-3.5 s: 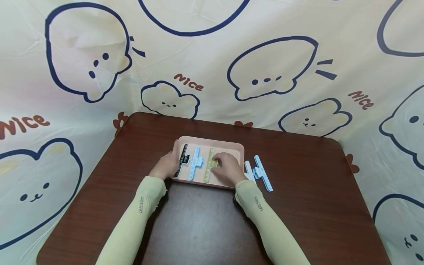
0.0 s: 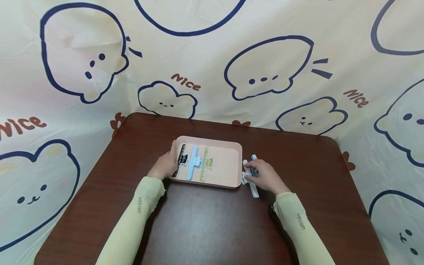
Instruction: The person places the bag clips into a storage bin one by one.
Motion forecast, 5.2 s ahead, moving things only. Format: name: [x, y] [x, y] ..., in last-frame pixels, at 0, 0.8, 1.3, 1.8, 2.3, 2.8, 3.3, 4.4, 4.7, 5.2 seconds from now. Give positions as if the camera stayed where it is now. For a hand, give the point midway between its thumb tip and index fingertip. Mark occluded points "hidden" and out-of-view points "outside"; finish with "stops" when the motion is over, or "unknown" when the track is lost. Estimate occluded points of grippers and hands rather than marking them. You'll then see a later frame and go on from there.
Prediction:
red and white bag clip: [250, 178] [250, 178] [249, 176] [252, 174] [251, 172] [252, 170] [255, 170] [262, 162] [264, 162] [258, 161]
right hand: [240, 172] [238, 178] [241, 174] [244, 171] [248, 171] [251, 169] [253, 168] [260, 161] [261, 161] [257, 160]

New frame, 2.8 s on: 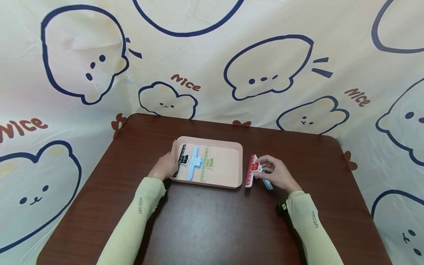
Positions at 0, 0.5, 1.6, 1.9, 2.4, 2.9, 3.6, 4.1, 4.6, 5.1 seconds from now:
red and white bag clip: [252, 170] [255, 170] [262, 162] [264, 162] [258, 161] [253, 161] [239, 160] [230, 161] [225, 164] [223, 166]
right hand: [251, 169] [253, 168] [260, 161] [261, 161] [257, 160] [252, 160] [236, 159] [228, 161] [222, 164] [220, 165]

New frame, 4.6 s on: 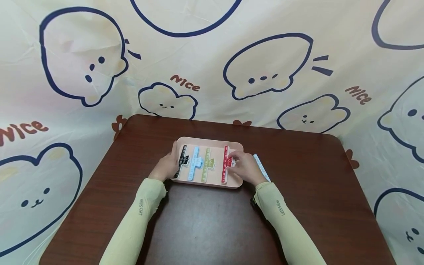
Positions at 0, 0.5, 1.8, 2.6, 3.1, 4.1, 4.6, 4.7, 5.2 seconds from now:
right hand: [223, 164] [221, 165] [218, 166] [217, 166] [217, 166] [217, 166] [217, 166] [217, 166] [234, 160]

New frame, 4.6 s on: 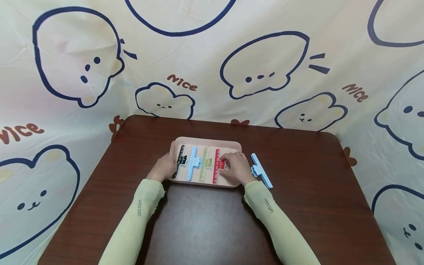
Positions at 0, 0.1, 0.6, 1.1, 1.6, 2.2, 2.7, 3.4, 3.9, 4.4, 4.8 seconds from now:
light blue bag clip: [260, 170] [260, 170] [260, 170] [260, 170] [258, 169] [259, 170] [261, 165] [259, 159] [260, 156] [268, 157] [269, 159]
right hand: [215, 166] [215, 165] [232, 159] [256, 172] [248, 171] [249, 168] [253, 162] [257, 157] [261, 155] [266, 151] [267, 152]

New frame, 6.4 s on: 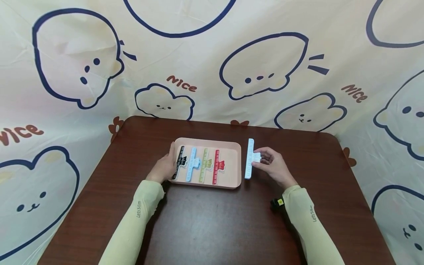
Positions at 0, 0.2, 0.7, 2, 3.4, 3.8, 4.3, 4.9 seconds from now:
light blue bag clip: [251, 158] [248, 158] [240, 157] [232, 160] [231, 166] stops
right hand: [248, 157] [245, 157] [237, 156] [228, 159] [226, 163] stops

